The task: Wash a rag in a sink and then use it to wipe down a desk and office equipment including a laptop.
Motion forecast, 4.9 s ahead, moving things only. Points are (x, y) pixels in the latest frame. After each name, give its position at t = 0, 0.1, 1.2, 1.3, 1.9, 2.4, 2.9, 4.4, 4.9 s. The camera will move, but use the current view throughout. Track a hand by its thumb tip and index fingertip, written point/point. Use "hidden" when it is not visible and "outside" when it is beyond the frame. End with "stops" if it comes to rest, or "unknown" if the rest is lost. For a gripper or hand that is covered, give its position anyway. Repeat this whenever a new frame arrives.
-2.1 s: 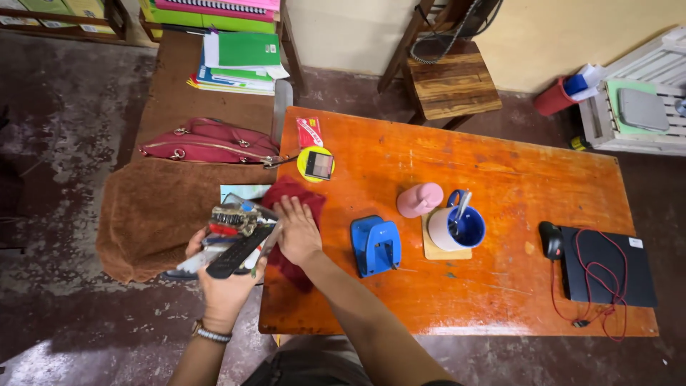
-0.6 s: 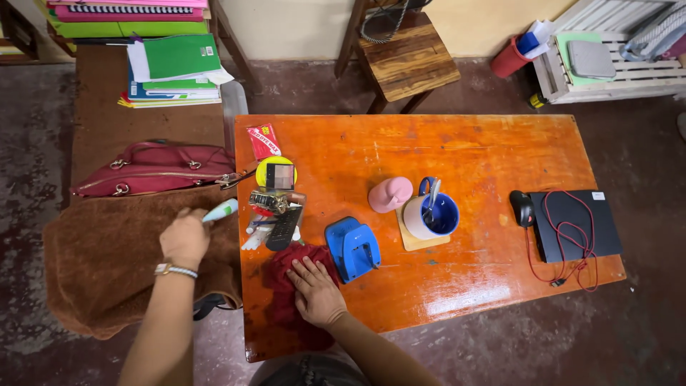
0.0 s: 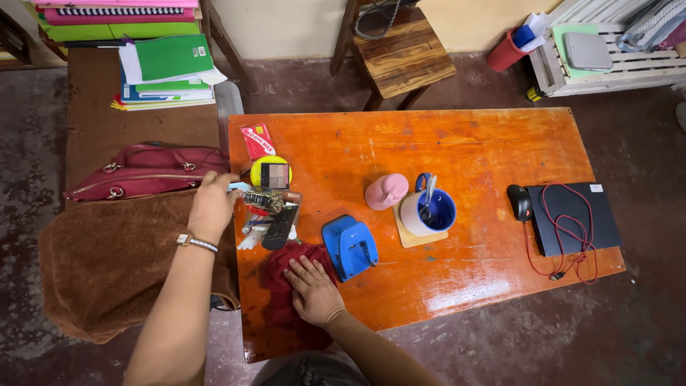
red rag: (292, 279) (291, 277) (300, 275) (322, 317) (334, 232) (321, 196) (314, 227) (365, 272) (452, 247)
clear organizer with remote and pens: (270, 219) (270, 219) (270, 219) (270, 219) (270, 219) (267, 223) (261, 256) (265, 251) (265, 251)
blue hole punch: (350, 247) (350, 247) (348, 249) (342, 255) (283, 304) stops
left hand: (241, 192)/(235, 178) (242, 193)/(227, 160) (351, 256)/(344, 250) (345, 265)/(341, 259) (275, 314)/(277, 314) (246, 267)/(230, 233) (249, 279)/(235, 256) (361, 232)/(350, 210) (397, 203)/(376, 169)
right hand: (297, 294)/(287, 270) (296, 293)/(287, 270) (314, 308)/(303, 287) (333, 320)/(323, 306) (311, 240)/(320, 216) (306, 201)/(308, 182) (297, 238)/(295, 218) (351, 287)/(342, 263) (454, 237)/(457, 219)

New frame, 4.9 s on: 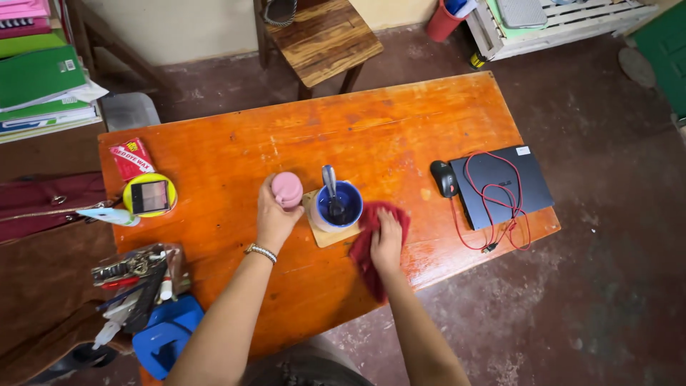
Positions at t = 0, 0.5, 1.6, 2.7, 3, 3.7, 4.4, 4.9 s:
red rag: (377, 241) (372, 196) (309, 245) (280, 199) (273, 196) stops
light blue tube: (109, 216) (109, 216) (109, 216) (109, 216) (120, 221) (162, 261) (209, 304) (209, 304)
pink bottle: (286, 190) (255, 251) (234, 328) (239, 338) stops
white and blue mug with spoon: (337, 205) (337, 205) (277, 295) (279, 306) stops
square wooden coaster: (332, 225) (332, 225) (278, 311) (292, 295) stops
yellow round container with makeup palette: (149, 195) (149, 195) (149, 195) (149, 195) (149, 195) (149, 195) (149, 195) (164, 209)
left hand: (303, 207)/(273, 175) (271, 261)/(240, 235) (254, 339)/(215, 313) (62, 271)/(27, 247) (110, 227)/(110, 212) (200, 290)/(208, 284) (187, 248)/(178, 228) (164, 219)/(156, 187)
right hand: (378, 230)/(378, 212) (350, 199)/(344, 184) (285, 275)/(276, 255) (258, 212)/(247, 184) (249, 209)/(244, 176) (245, 205)/(244, 172) stops

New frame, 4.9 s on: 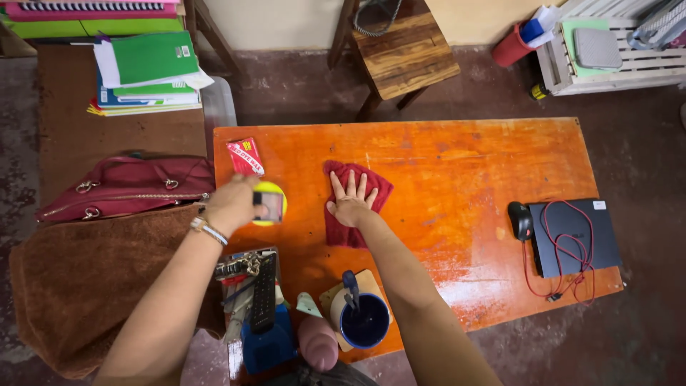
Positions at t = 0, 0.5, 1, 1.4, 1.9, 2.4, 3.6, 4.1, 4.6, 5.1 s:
red rag: (354, 200) (353, 198) (353, 198) (349, 178) (272, 149) (249, 176) (332, 169) (267, 153) (429, 172) (408, 234)
yellow round container with makeup palette: (267, 204) (311, 259) (314, 273) stops
red wax packet: (244, 157) (244, 157) (254, 164) (282, 191) (288, 230) stops
eyeglasses: (218, 200) (218, 200) (217, 191) (217, 185) (216, 177) (187, 194) (286, 220) (288, 218) (298, 220) (310, 224)
left hand: (264, 213)/(259, 181) (306, 261)/(307, 238) (262, 181)/(251, 136) (286, 212)/(281, 172) (231, 193)/(207, 168) (193, 202)/(173, 188) (288, 236)/(277, 211) (286, 231)/(270, 210) (304, 221)/(297, 204) (369, 232)/(362, 213)
right hand: (328, 205)/(333, 173) (326, 201)/(331, 169) (327, 199)/(332, 168) (323, 174)/(332, 147) (248, 154)/(232, 130) (240, 220)/(202, 198) (307, 180)/(309, 151) (250, 180)/(239, 151) (412, 163)/(423, 144) (390, 244)/(389, 219)

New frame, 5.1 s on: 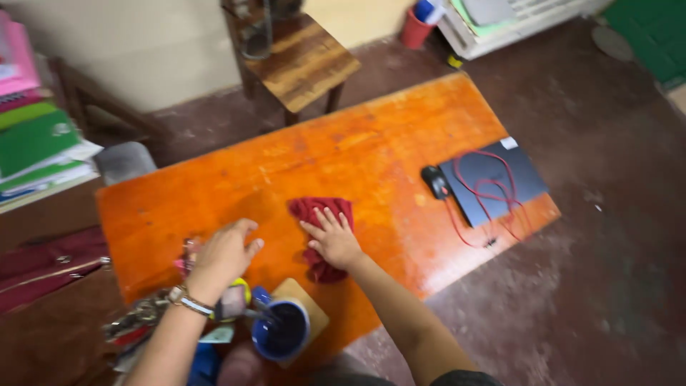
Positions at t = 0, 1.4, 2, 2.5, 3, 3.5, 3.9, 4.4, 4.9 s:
red rag: (325, 231) (416, 311) (551, 281) (564, 234) (534, 117) (409, 128) (419, 98) (392, 126) (486, 96)
left hand: (260, 242)/(252, 225) (431, 331)/(425, 315) (479, 262)/(468, 267) (479, 215)/(464, 218) (433, 211)/(419, 203) (439, 211)/(424, 209) (434, 211)/(419, 211) (452, 199)/(420, 189) (449, 196)/(421, 194)
right hand: (310, 246)/(302, 222) (401, 342)/(387, 317) (553, 283)/(558, 269) (571, 229)/(569, 218) (533, 123)/(534, 107) (408, 150)/(392, 138) (424, 108)/(415, 100) (399, 144)/(379, 135) (478, 100)/(479, 86)

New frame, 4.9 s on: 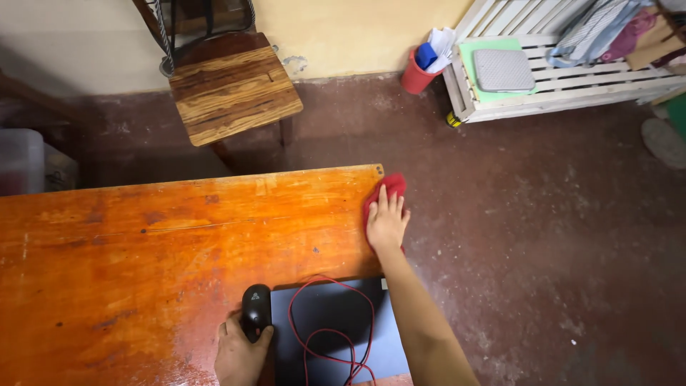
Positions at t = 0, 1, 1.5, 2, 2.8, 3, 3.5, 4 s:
red rag: (386, 204) (391, 214) (423, 363) (422, 354) hidden hidden hidden (419, 254)
dark laptop: (334, 330) (334, 330) (341, 334) (342, 336) (341, 259) (331, 226) (323, 218) (323, 218)
black mouse with red cable: (255, 311) (255, 319) (256, 317) (251, 315) (249, 246) (243, 217) (241, 206) (243, 224)
left hand: (271, 329)/(238, 313) (275, 344)/(236, 316) (275, 342)/(234, 316) (269, 330)/(236, 316) (265, 256)/(234, 246) (260, 228)/(228, 217) (258, 219)/(227, 205) (256, 238)/(226, 223)
right hand: (372, 205)/(382, 187) (398, 238)/(392, 218) (412, 320)/(412, 318) (404, 301)/(409, 313) (410, 226)/(403, 235) (399, 197)/(392, 204) (385, 192)/(383, 197) (446, 226)/(431, 233)

